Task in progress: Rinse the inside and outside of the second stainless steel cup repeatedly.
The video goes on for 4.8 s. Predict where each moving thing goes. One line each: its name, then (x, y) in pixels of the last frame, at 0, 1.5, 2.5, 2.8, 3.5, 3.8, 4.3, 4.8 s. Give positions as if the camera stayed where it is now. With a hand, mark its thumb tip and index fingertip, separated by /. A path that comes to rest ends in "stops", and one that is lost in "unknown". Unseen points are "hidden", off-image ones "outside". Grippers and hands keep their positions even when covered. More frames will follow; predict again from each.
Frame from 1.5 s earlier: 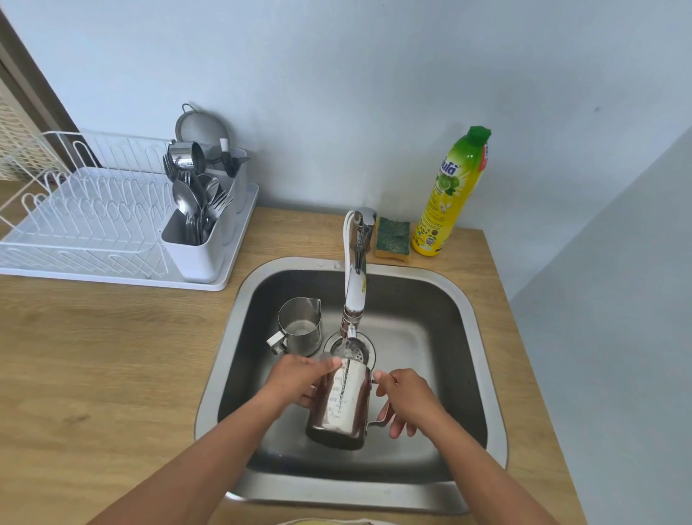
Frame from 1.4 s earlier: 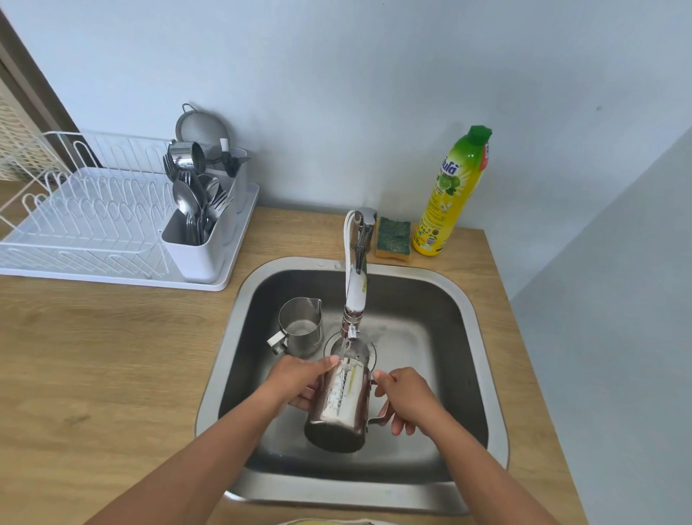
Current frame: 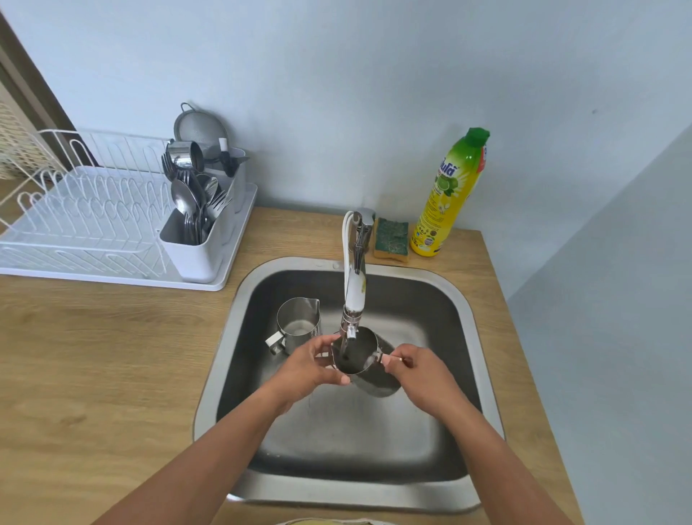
large stainless steel cup: (364, 362) (333, 397) (343, 339) (343, 365) (348, 364) (349, 367) (345, 370) (343, 375)
left hand: (349, 387)/(346, 345) (330, 366)/(316, 356) (335, 361)/(323, 314) (344, 369)/(326, 327) (346, 373)/(331, 331) (346, 376)/(332, 333) (340, 377)/(329, 338) (337, 378)/(325, 342)
right hand: (383, 356)/(388, 371) (372, 362)/(368, 377) (375, 343)/(373, 350) (384, 349)/(378, 358) (385, 352)/(382, 358) (387, 356)/(384, 362) (382, 361)/(379, 368) (380, 366)/(374, 373)

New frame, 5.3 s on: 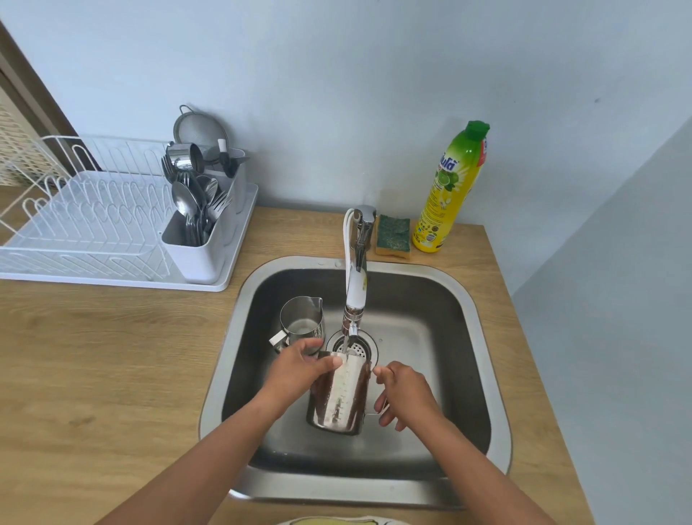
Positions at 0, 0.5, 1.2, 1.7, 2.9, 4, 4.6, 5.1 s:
large stainless steel cup: (339, 392) (338, 403) (352, 398) (373, 362) (319, 368) (344, 343) (346, 369) (342, 366)
left hand: (346, 360)/(324, 344) (335, 360)/(328, 374) (336, 383)/(326, 359) (352, 384)/(352, 346) (328, 352)/(313, 317) (337, 369)/(326, 322) (342, 376)/(328, 339) (337, 379)/(323, 340)
right hand: (381, 370)/(376, 383) (375, 372)/(375, 395) (382, 360)/(383, 373) (398, 342)/(398, 353) (366, 353)/(357, 361) (382, 349)/(379, 355) (386, 358)/(381, 366) (381, 361)/(378, 369)

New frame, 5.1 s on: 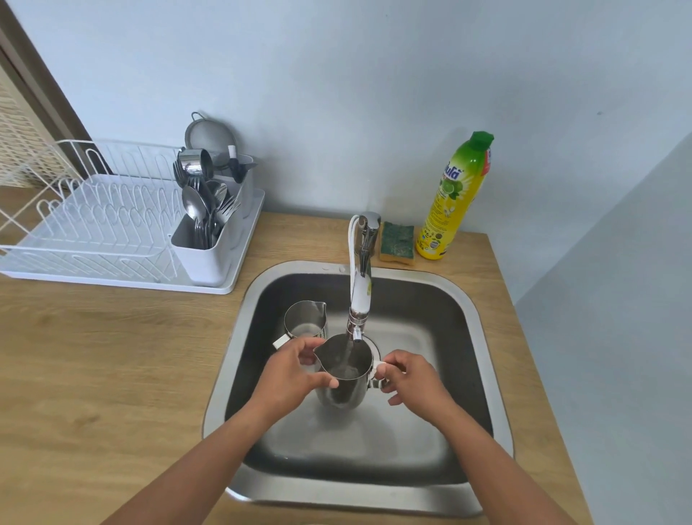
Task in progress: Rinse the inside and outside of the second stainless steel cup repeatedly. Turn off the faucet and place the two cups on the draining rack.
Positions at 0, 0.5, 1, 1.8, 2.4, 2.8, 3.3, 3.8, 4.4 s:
large stainless steel cup: (345, 370) (348, 377) (350, 387) (357, 383) (359, 386) (379, 382) (404, 381) (408, 369) (394, 381)
small stainless steel cup: (305, 322) (305, 322) (305, 322) (305, 322) (305, 322) (305, 330) (302, 347) (294, 355) (279, 375)
left hand: (340, 383)/(327, 344) (343, 377)/(327, 343) (342, 353)/(338, 354) (358, 235)/(370, 209) (342, 251)/(367, 220) (306, 335)/(282, 326) (298, 342)/(301, 357) (311, 370)/(313, 379) (289, 388)/(298, 385)
right hand: (384, 367)/(380, 374) (379, 366)/(384, 370) (387, 360)/(378, 372) (390, 372)/(385, 385) (396, 371)/(390, 385) (416, 369)/(410, 379) (433, 362)/(421, 370) (388, 380)/(390, 390) (387, 431)/(379, 417)

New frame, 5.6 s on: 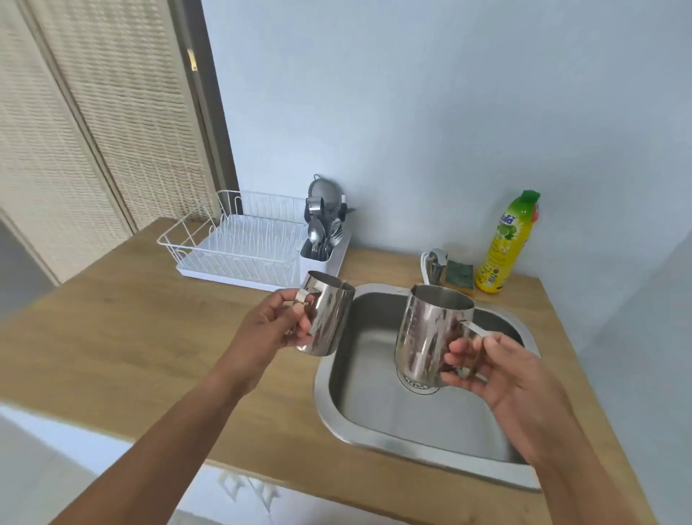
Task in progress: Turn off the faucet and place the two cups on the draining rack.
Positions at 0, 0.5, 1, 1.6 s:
large stainless steel cup: (432, 334) (283, 207) (273, 204) (260, 223)
small stainless steel cup: (323, 314) (181, 206) (197, 189) (223, 216)
left hand: (302, 308)/(311, 302) (185, 220)/(192, 221) (199, 217)/(202, 223) (209, 238)/(210, 245)
right hand: (482, 334)/(467, 351) (295, 215)/(286, 221) (270, 235)/(265, 232) (253, 249)/(253, 253)

